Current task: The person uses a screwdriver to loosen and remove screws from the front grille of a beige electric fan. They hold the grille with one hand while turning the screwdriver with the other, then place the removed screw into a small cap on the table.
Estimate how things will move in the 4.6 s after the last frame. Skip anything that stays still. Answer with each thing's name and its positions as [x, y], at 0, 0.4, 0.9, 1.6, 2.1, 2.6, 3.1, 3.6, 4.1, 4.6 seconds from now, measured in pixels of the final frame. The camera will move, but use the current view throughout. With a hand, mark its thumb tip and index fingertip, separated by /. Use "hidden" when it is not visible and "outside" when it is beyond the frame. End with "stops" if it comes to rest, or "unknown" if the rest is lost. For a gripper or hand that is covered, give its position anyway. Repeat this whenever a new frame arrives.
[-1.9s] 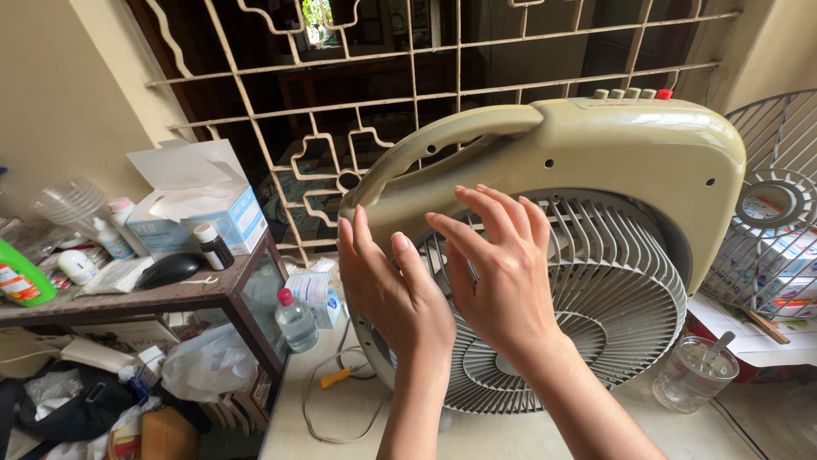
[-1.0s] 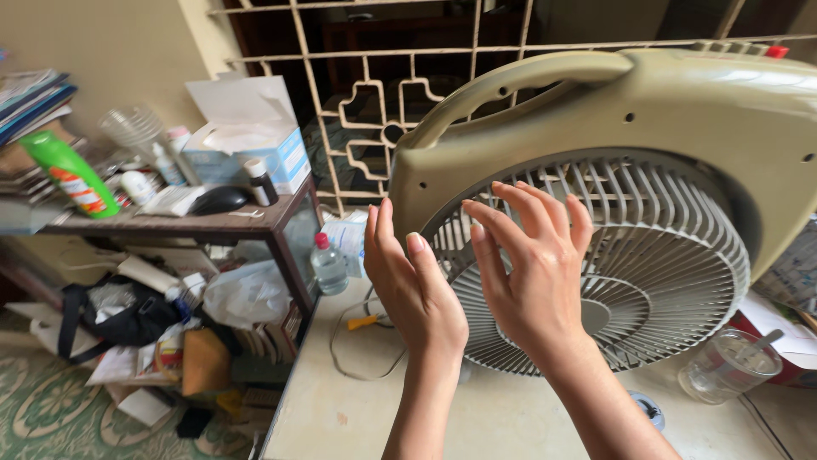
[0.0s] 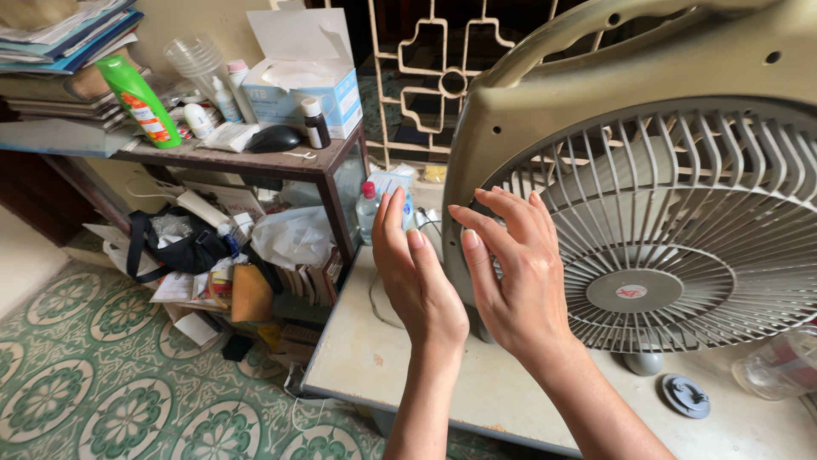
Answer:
left hand: [414, 235]/[398, 193] [391, 247]/[381, 207] [378, 265]/[373, 228] [359, 294]/[357, 260] [342, 312]/[342, 280] [343, 315]/[346, 286] [364, 290]/[362, 269] [376, 264]/[376, 251] [386, 270]/[382, 247] [391, 285]/[396, 264]
right hand: [470, 235]/[458, 209] [452, 246]/[441, 222] [439, 263]/[427, 242] [406, 296]/[408, 268] [384, 314]/[389, 285] [378, 327]/[384, 300] [381, 298]/[393, 275] [382, 299]/[395, 265] [396, 284]/[408, 255] [414, 288]/[418, 265]

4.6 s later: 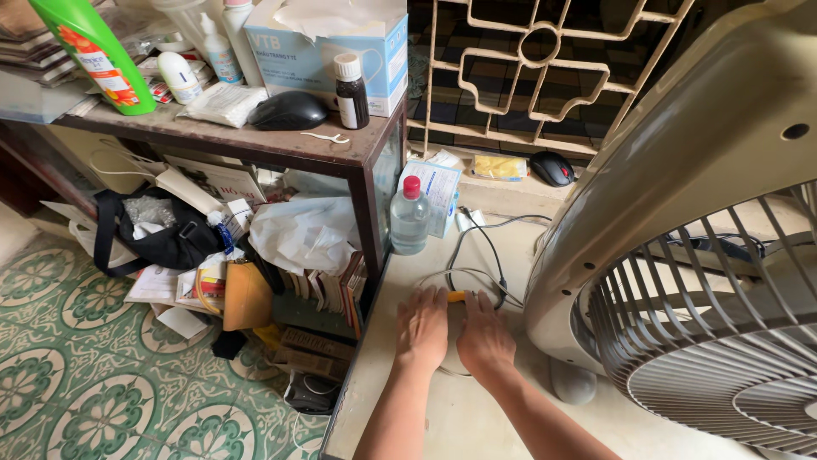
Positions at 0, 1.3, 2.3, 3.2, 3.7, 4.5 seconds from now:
yellow-handled screwdriver: [457, 296] [449, 306] [456, 302] [484, 297] [547, 314] outside
left hand: [436, 318]/[441, 290] [435, 311]/[437, 316] [456, 324]/[447, 313] [486, 336]/[473, 310] [518, 352]/[523, 317] [718, 435]/[714, 350]
right hand: [466, 324]/[470, 292] [461, 316]/[471, 304] [449, 304]/[441, 311] [471, 309]/[469, 307] [528, 331]/[517, 320] outside

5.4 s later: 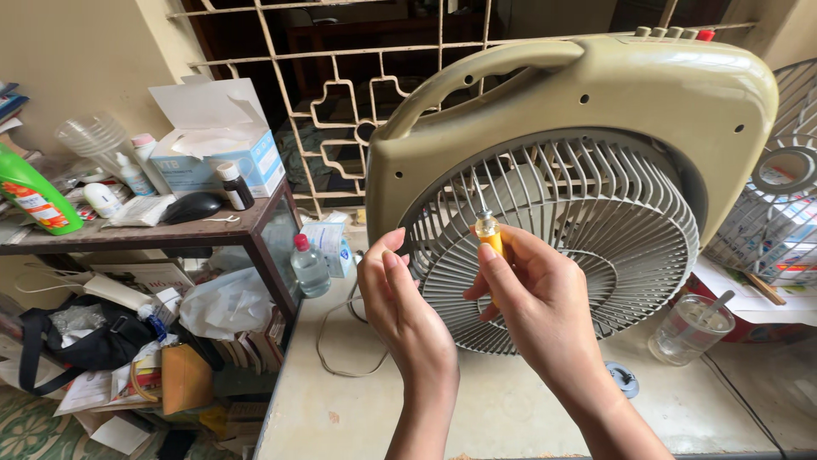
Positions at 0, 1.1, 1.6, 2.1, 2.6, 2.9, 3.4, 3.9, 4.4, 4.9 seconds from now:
yellow-handled screwdriver: [489, 236] [599, 262] [614, 267] [627, 276] [654, 270] [675, 275] [691, 274] [692, 272] [697, 274] [707, 278]
left hand: [386, 259]/[399, 234] [465, 233]/[463, 213] [466, 236]/[464, 213] [480, 238]/[478, 214] [539, 245]/[518, 222] [528, 244]/[511, 224] [505, 239]/[488, 221] [489, 237]/[473, 219] [495, 237]/[471, 218] [506, 237]/[482, 216]
right hand: [482, 249]/[471, 234] [586, 276]/[581, 254] [597, 280]/[589, 255] [607, 282]/[599, 248] [635, 277]/[635, 245] [651, 275]/[654, 257] [658, 265]/[661, 268] [659, 261]/[659, 264] [664, 263]/[664, 266] [671, 262]/[664, 271]

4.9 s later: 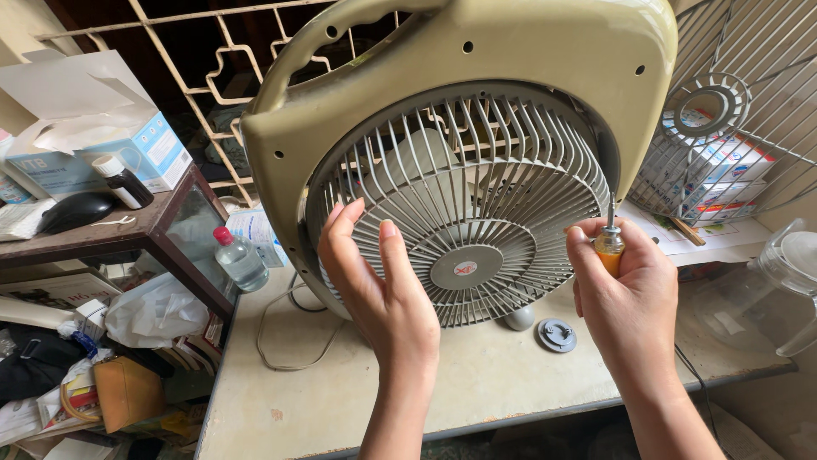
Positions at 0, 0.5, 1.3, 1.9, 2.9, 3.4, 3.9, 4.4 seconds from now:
yellow-handled screwdriver: [609, 248] [617, 248] [636, 234] [640, 248] [633, 230] [633, 226] [641, 199] [644, 193]
left hand: [383, 228]/[359, 205] [381, 227]/[351, 206] [365, 228]/[327, 209] [367, 225]/[321, 202] [408, 217]/[359, 182] [429, 214]/[380, 175] [486, 195]/[447, 146] [549, 185]/[522, 132]
right hand: [573, 233]/[569, 244] [582, 227]/[579, 243] [612, 213]/[599, 232] [609, 223]/[609, 225] [612, 215]/[624, 194] [614, 208]/[612, 202] [634, 195]/[629, 201] [644, 184]/[641, 190]

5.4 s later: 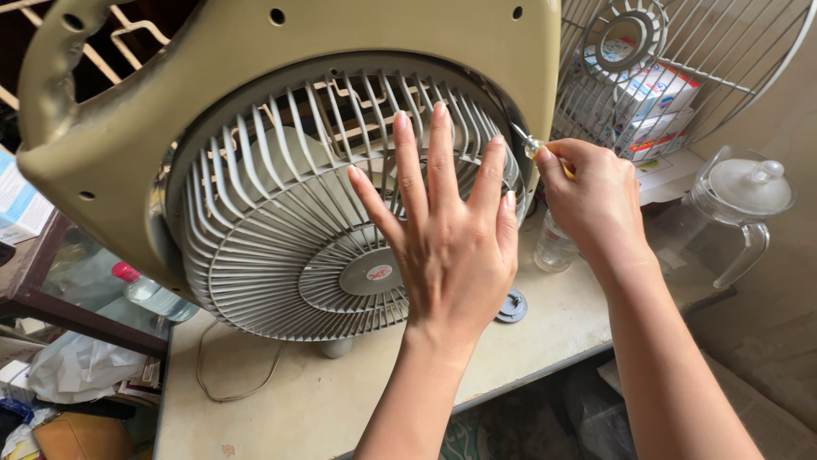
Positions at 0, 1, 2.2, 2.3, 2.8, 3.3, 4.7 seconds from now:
left hand: [511, 196]/[497, 141] [501, 188]/[501, 146] [502, 188]/[499, 144] [500, 188]/[498, 144] [500, 186]/[500, 143] [501, 187]/[501, 144] [502, 169]/[498, 120]

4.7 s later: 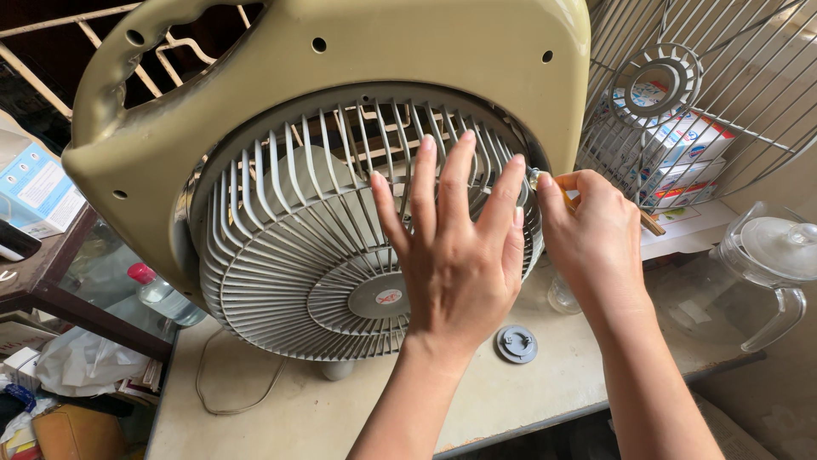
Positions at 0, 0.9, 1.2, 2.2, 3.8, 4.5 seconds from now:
left hand: [517, 211]/[517, 163] outside outside [470, 167]/[439, 107] [459, 163]/[440, 135] [459, 163]/[439, 134]
right hand: [545, 180]/[560, 192] [571, 183]/[564, 198] [570, 185]/[564, 202] [562, 191]/[560, 204] [554, 190]/[564, 189] [555, 193]/[563, 153]

